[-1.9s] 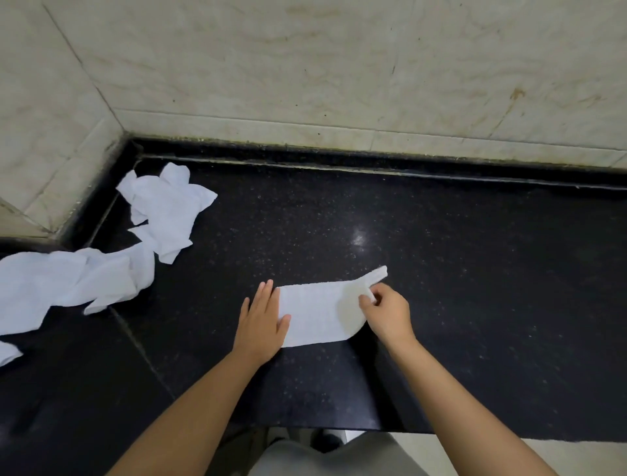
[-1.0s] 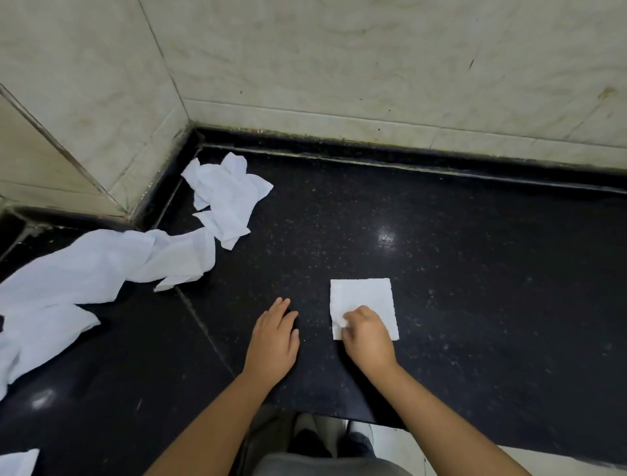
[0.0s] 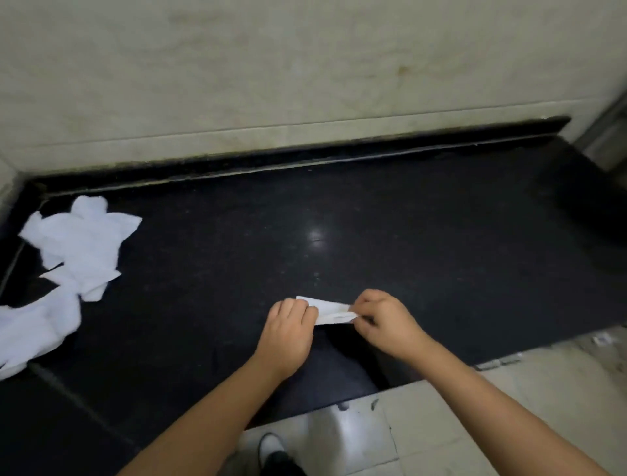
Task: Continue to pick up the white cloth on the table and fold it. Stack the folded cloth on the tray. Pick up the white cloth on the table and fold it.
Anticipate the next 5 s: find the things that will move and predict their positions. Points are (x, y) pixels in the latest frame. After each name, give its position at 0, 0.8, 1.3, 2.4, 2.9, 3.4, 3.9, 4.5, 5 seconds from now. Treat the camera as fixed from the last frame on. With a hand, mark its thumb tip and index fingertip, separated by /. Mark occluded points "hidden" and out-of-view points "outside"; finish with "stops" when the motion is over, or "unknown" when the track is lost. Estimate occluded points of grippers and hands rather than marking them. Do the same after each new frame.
white cloth: (327, 312) outside outside outside outside hidden hidden hidden hidden
left hand: (301, 323)/(309, 319) outside outside outside outside outside outside unknown
right hand: (354, 314)/(347, 314) outside outside outside outside outside outside outside outside

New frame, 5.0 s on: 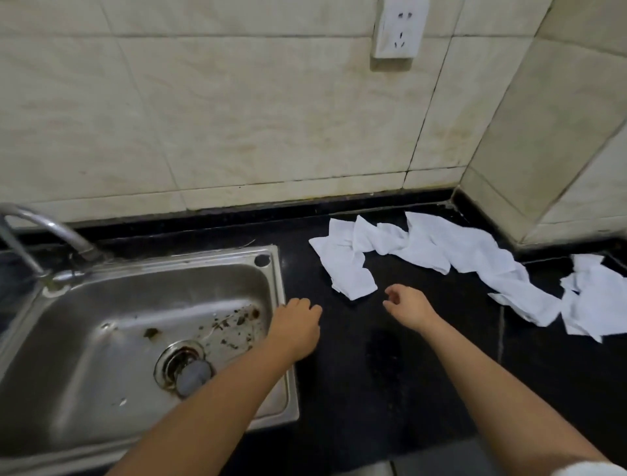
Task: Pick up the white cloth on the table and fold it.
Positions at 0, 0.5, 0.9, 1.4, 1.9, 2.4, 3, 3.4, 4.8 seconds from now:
white cloth: (345, 268) (343, 268) (368, 274) (529, 376) outside outside outside outside outside
left hand: (315, 319)/(313, 310) (313, 291)/(317, 285) (384, 305)/(399, 310) (507, 333)/(492, 338) outside outside outside outside outside
right hand: (384, 303)/(386, 294) (369, 282)/(366, 285) (414, 316)/(404, 313) outside outside outside outside outside outside

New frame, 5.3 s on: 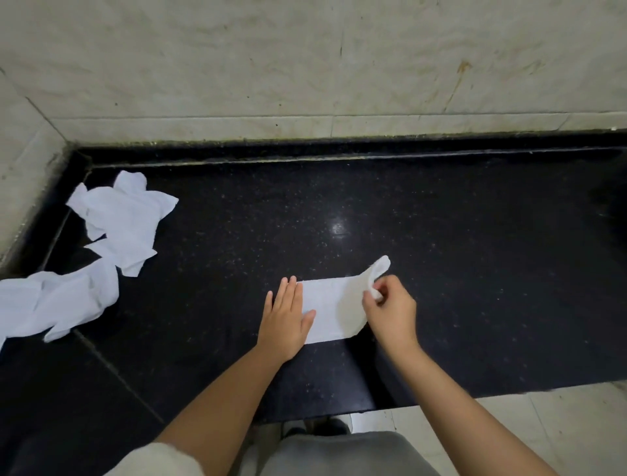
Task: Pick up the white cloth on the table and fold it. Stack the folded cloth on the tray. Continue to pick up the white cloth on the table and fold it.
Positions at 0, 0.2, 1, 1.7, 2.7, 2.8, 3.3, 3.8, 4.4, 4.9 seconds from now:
white cloth: (333, 308) (315, 300) (313, 307) (560, 351) outside outside outside outside outside hidden
left hand: (311, 303)/(296, 277) (262, 312)/(248, 281) (316, 362)/(306, 349) (531, 333)/(507, 328) outside outside outside outside outside outside
right hand: (370, 293)/(373, 294) (304, 321)/(297, 314) (350, 342)/(339, 340) (580, 341)/(565, 329) outside outside outside outside outside outside

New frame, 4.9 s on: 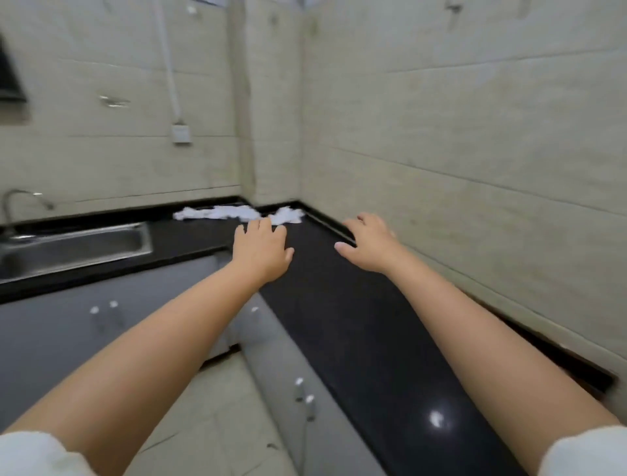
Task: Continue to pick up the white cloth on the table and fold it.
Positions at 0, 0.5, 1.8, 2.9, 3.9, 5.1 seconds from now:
white cloth: (192, 213) (192, 213) (186, 207) (209, 240) (295, 232) (284, 289)
left hand: (291, 245)/(277, 231) (162, 210)/(150, 204) (187, 200)/(183, 201) (197, 225)/(203, 227) (266, 193)/(263, 192) (271, 246)/(274, 248)
right hand: (335, 242)/(343, 220) (202, 208)/(207, 197) (214, 209)/(220, 210) (209, 219)/(203, 220) (285, 203)/(289, 203) (301, 264)/(301, 266)

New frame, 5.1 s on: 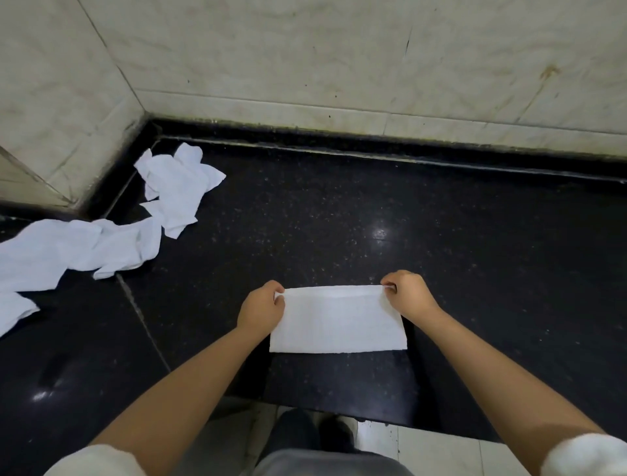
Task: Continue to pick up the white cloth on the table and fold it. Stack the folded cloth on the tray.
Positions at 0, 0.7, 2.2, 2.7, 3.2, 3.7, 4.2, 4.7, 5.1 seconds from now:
white cloth: (338, 319) (338, 318) (354, 297) (347, 299) (318, 296) (311, 295) (313, 295) (487, 359) outside
left hand: (278, 291)/(280, 286) (277, 291)/(282, 274) (319, 299)/(301, 271) (316, 298)/(300, 269) (242, 318)/(228, 297) (249, 319)/(241, 301) (310, 331)/(303, 308) (453, 325)/(453, 315) outside
right hand: (393, 285)/(383, 283) (397, 286)/(384, 271) (407, 321)/(411, 321) (397, 297)/(395, 295) (300, 310)/(295, 299) (304, 320)/(298, 303) (345, 323)/(332, 316) (516, 379)/(510, 357) outside

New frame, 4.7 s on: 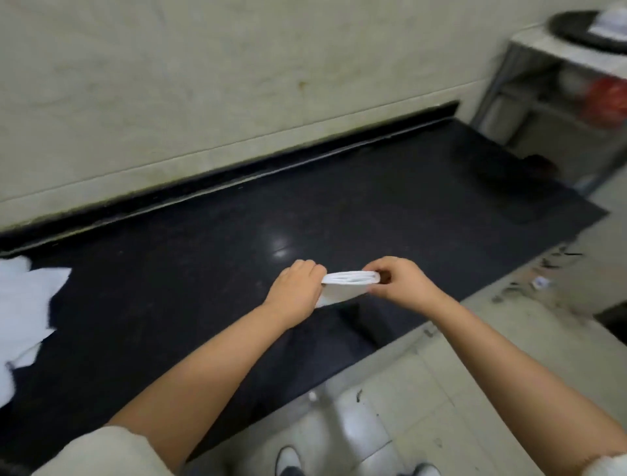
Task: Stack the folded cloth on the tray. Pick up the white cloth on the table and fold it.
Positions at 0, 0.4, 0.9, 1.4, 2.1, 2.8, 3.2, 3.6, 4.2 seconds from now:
white cloth: (347, 286) outside outside outside outside outside outside hidden hidden
left hand: (320, 277)/(319, 271) (596, 239)/(581, 245) outside outside outside outside outside outside unknown
right hand: (368, 287)/(359, 276) outside outside outside outside outside outside outside outside

